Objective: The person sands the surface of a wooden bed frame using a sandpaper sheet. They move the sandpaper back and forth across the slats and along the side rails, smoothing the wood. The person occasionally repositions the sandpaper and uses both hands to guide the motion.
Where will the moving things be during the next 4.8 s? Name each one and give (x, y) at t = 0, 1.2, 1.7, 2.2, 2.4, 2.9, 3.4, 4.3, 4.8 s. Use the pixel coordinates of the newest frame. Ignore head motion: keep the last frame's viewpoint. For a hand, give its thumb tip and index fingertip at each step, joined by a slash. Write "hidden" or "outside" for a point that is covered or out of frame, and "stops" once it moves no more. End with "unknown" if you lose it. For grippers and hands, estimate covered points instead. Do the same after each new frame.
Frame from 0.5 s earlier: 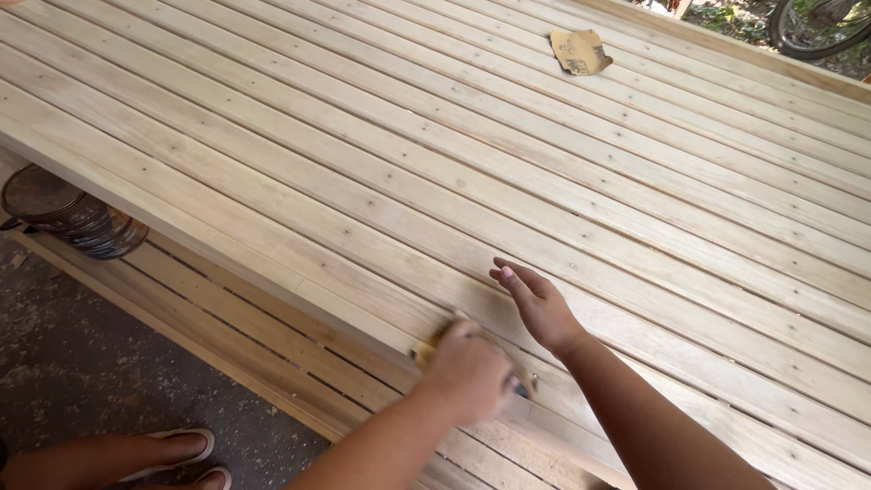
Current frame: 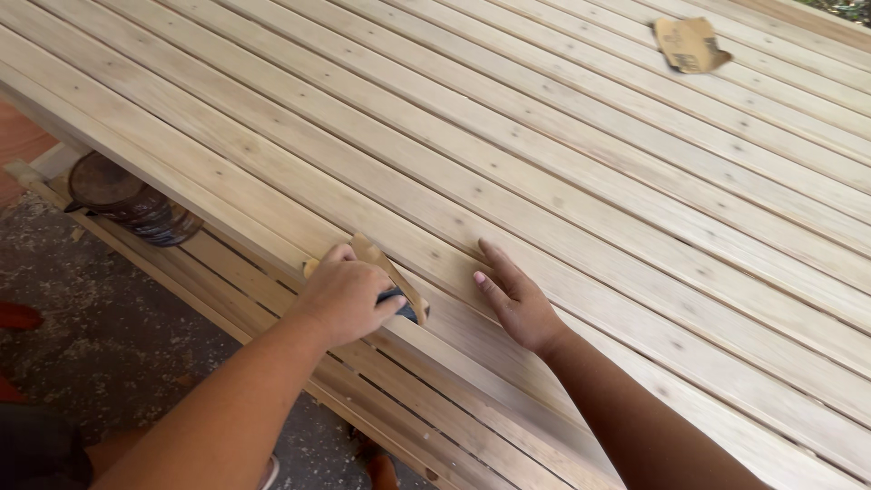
folded tan sandpaper sheet with dark grit side: (377, 276) (245, 201) (168, 156) (276, 220) (200, 175) (8, 64) (119, 129) outside (10, 70)
left hand: (402, 301)/(377, 306) (264, 226)/(245, 236) (199, 185)/(183, 200) (300, 246)/(281, 259) (222, 193)/(203, 210) (42, 87)/(36, 97) (129, 141)/(128, 153) (10, 86)/(5, 95) (40, 95)/(30, 108)
right hand: (477, 276)/(480, 249) (304, 206)/(329, 156) (304, 208)/(328, 159) (313, 191)/(323, 150) (277, 170)/(290, 127) (186, 119)/(203, 75) (168, 98)/(183, 57) (155, 95)/(174, 56) (154, 93)/(174, 52)

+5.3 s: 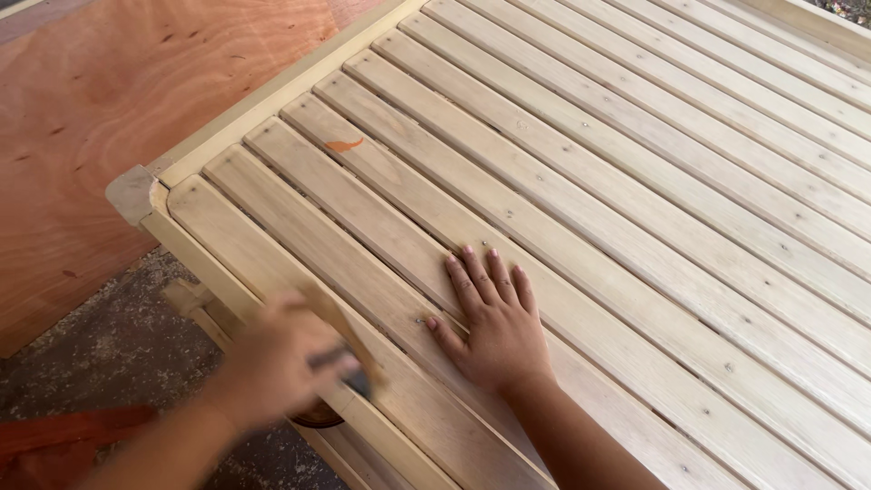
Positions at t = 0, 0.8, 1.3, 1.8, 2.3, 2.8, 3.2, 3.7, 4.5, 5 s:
folded tan sandpaper sheet with dark grit side: (331, 340) (265, 280) (328, 325) (489, 448) (355, 333) (226, 223) (284, 288) (297, 302) (266, 89) (278, 190)
left hand: (348, 358)/(325, 363) (291, 308)/(271, 312) (353, 340)/(334, 344) outside (380, 348)/(362, 353) (255, 238)/(236, 251) (297, 299)/(281, 302) (317, 319)/(307, 331) (197, 82)/(198, 71) (226, 177)/(230, 187)
right hand: (431, 317)/(453, 253) (434, 319)/(457, 255) (463, 339)/(463, 280) (518, 368)/(500, 318) (505, 369)/(496, 315) (397, 288)/(389, 243) (364, 261)/(354, 223) (360, 258)/(351, 221) (303, 165)/(310, 152) (240, 242)/(277, 184)

